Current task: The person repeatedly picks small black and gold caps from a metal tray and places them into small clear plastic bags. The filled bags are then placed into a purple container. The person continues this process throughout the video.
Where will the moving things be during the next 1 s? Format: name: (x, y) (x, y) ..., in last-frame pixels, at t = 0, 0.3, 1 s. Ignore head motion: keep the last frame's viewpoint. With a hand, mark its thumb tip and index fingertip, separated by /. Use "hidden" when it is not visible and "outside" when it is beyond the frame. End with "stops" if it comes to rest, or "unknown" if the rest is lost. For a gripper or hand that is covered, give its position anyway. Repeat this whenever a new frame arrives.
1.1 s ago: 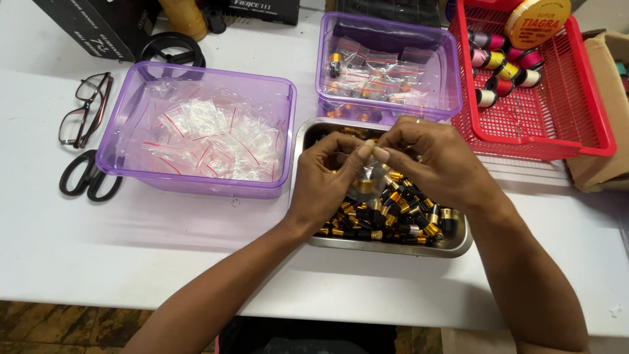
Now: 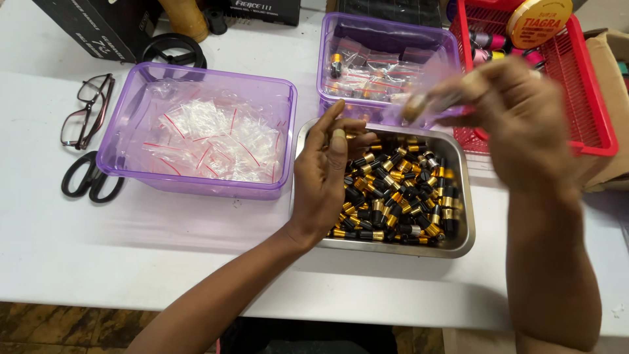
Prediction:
small clear plastic bag with a black and gold cap: (423, 103) (433, 49) hidden
left hand: (340, 139)/(342, 105) (296, 117)/(317, 106) (254, 159)/(237, 150)
right hand: (464, 77)/(454, 86) (464, 28)/(460, 36) (403, 83)/(412, 74)

